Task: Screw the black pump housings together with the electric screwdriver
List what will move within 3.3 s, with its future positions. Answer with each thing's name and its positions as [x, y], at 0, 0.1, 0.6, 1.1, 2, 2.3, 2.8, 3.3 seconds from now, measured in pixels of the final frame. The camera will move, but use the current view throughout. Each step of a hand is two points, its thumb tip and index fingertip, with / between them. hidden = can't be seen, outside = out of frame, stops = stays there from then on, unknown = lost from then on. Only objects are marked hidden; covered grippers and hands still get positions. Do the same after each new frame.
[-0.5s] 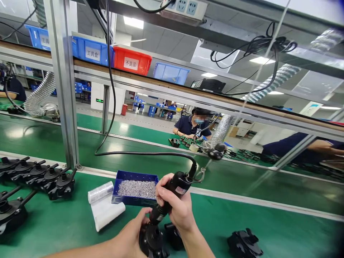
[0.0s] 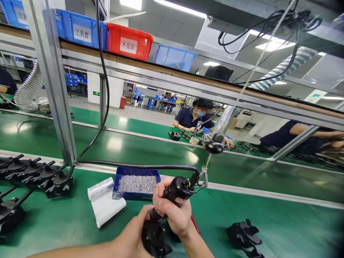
black electric screwdriver: [172, 196] [176, 195] [172, 195] [241, 194] [245, 194] [249, 195] [225, 187] [173, 175]
black pump housing: [155, 239] [156, 240] [154, 239] [158, 233] [146, 220] [149, 221] [152, 230] [144, 229]
left hand: [157, 217]/[165, 217] [162, 245]/[164, 217] outside/[160, 214] outside/[149, 202] [141, 227]/[149, 213] [141, 222]/[151, 222] [147, 234]/[155, 240] [140, 215]/[143, 211]
right hand: [156, 200]/[161, 197] [159, 199]/[165, 196] [155, 193]/[160, 192] [229, 179]/[232, 180] [226, 181]/[234, 180] [232, 181]/[238, 181] [204, 171]/[207, 174] [171, 183]/[172, 168]

